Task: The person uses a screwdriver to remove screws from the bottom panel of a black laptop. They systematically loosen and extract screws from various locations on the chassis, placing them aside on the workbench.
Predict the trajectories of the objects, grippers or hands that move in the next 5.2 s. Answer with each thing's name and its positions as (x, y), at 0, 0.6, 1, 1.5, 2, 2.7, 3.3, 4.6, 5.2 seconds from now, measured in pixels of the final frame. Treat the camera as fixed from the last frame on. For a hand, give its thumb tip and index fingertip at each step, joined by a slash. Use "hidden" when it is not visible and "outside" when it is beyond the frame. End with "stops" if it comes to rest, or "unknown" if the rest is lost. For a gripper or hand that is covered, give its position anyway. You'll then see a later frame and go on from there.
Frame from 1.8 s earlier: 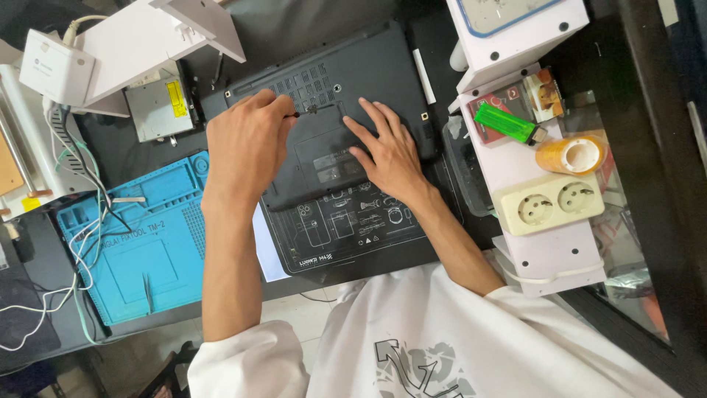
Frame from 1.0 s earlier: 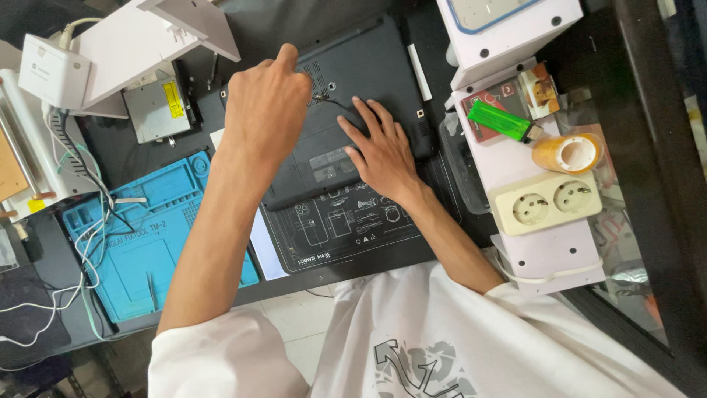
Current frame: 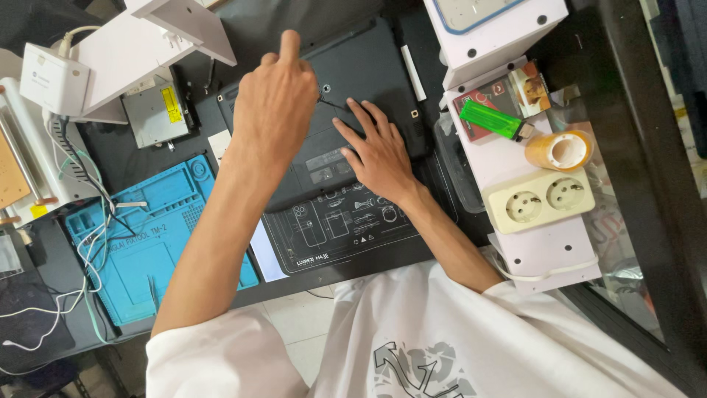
black-handled precision screwdriver: (317, 98) (318, 99) (306, 93) (297, 128) (288, 167) (284, 193) (286, 197) (277, 195) (280, 195)
left hand: (290, 98)/(295, 92) (303, 100)/(293, 84) (287, 91)/(284, 85) (278, 120)/(262, 133) (264, 164)/(258, 180) (261, 189)/(266, 206) (267, 191)/(269, 213) (256, 203)/(251, 202) (262, 201)/(256, 200)
right hand: (343, 153)/(337, 122) (344, 153)/(337, 121) (344, 153)/(337, 122) (356, 131)/(358, 111) (351, 151)/(342, 141) (335, 181)/(324, 170) (334, 188)/(330, 179) (370, 146)/(373, 144) (354, 159)/(357, 161)

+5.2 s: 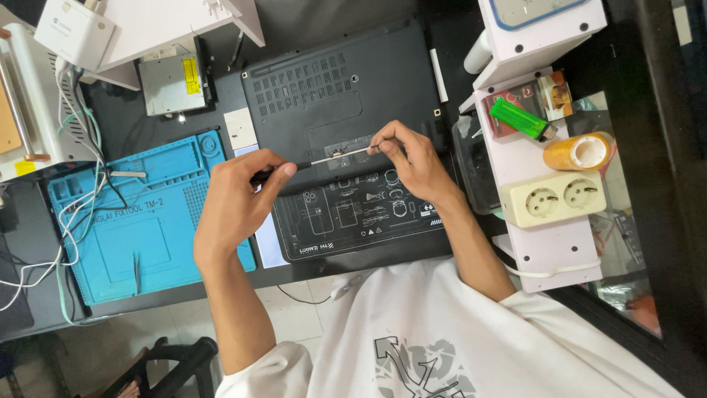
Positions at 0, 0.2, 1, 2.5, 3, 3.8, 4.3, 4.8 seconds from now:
black-handled precision screwdriver: (309, 164) (307, 162) (307, 154) (264, 98) (283, 88) (288, 89) (269, 93) (295, 145)
left hand: (292, 166)/(283, 166) (287, 163)/(279, 165) (291, 159)/(283, 157) (263, 96)/(247, 99) (262, 88)/(268, 82) (276, 93)/(271, 82) (264, 94)/(257, 89) (274, 144)/(267, 145)
right hand: (379, 141)/(379, 146) (378, 138)/(377, 144) (369, 142)/(370, 143) (348, 143)/(344, 113) (349, 142)/(344, 114) (350, 142)/(345, 114) (350, 143)/(346, 115) (363, 142)/(361, 135)

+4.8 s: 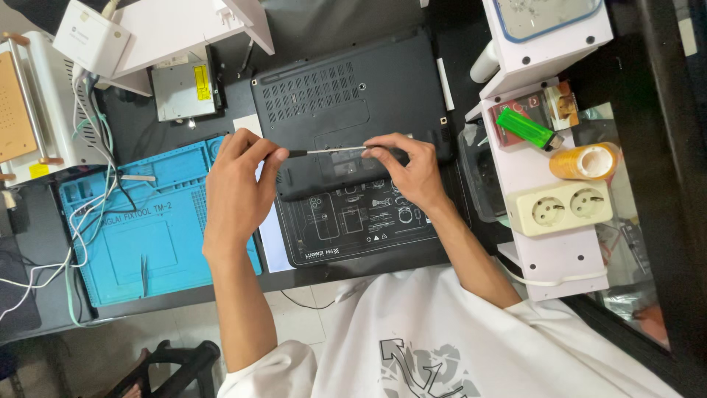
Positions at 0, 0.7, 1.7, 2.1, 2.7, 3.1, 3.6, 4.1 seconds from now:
black-handled precision screwdriver: (305, 153) (320, 174) (324, 185) (329, 179) (334, 179) (336, 180) (326, 176) (318, 173)
left hand: (284, 152)/(277, 152) (305, 167)/(298, 184) (308, 169)/(305, 190) (320, 179)/(312, 184) (325, 178)/(315, 184) (327, 182)/(320, 187) (310, 178)/(302, 186) (301, 176)/(294, 178)
right hand: (370, 150)/(368, 143) (366, 164)/(359, 161) (372, 180)/(371, 170) (377, 173)/(377, 161) (382, 173)/(386, 160) (383, 171)/(386, 163) (399, 146)/(397, 143) (395, 143)/(393, 141)

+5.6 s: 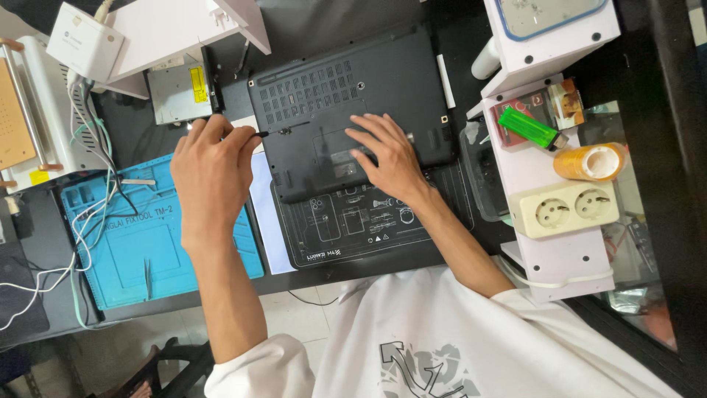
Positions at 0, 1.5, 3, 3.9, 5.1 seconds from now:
black-handled precision screwdriver: (265, 134) (291, 105) (327, 179) (328, 186) (333, 196)
left hand: (259, 137)/(252, 136) (266, 113)/(272, 102) (310, 174)/(302, 201) (314, 187)/(303, 197) (324, 202)/(306, 208)
right hand: (352, 152)/(346, 130) (352, 151)/(347, 132) (377, 169)/(378, 157) (373, 185)/(377, 168) (379, 183)/(380, 175)

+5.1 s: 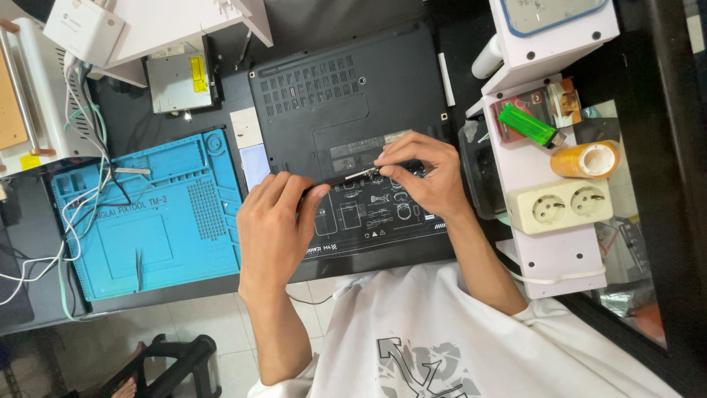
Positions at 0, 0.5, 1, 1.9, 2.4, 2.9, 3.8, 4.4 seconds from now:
black-handled precision screwdriver: (336, 180) (334, 176) (328, 172) (328, 91) (344, 81) (367, 79) (365, 80) (336, 99)
left hand: (326, 185)/(309, 191) (318, 183)/(303, 190) (306, 174)/(294, 186) (324, 96)/(310, 101) (335, 85)/(332, 83) (344, 80)/(349, 69) (341, 76)/(344, 66) (319, 96)/(307, 99)
right hand: (380, 171)/(381, 163) (393, 161)/(399, 152) (409, 136)/(404, 137) (361, 142)/(361, 112) (361, 141)/(361, 113) (361, 140)/(361, 112) (363, 141)/(362, 113) (384, 129)/(392, 101)

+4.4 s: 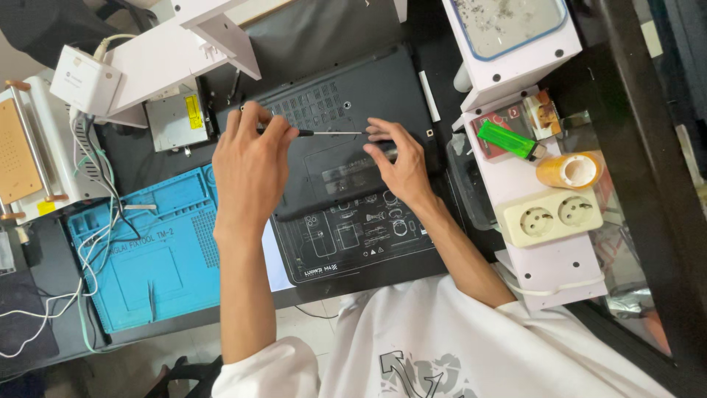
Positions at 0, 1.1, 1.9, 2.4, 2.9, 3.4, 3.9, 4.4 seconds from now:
black-handled precision screwdriver: (309, 133) (295, 167) (315, 186) (312, 202) (319, 209) (319, 205) stops
left hand: (293, 131)/(281, 135) (277, 174)/(277, 179) (300, 187)/(305, 202) (291, 198)/(301, 218) (298, 204)/(309, 229) (309, 211)/(303, 224) (318, 213)/(309, 226) (318, 212)/(310, 224)
right hand: (367, 150)/(372, 122) (348, 122)/(346, 115) (352, 162)/(348, 163) (357, 192)/(352, 173) (353, 201)/(349, 189) (352, 196)/(350, 184) (352, 190)/(354, 185) (349, 186)/(350, 180)

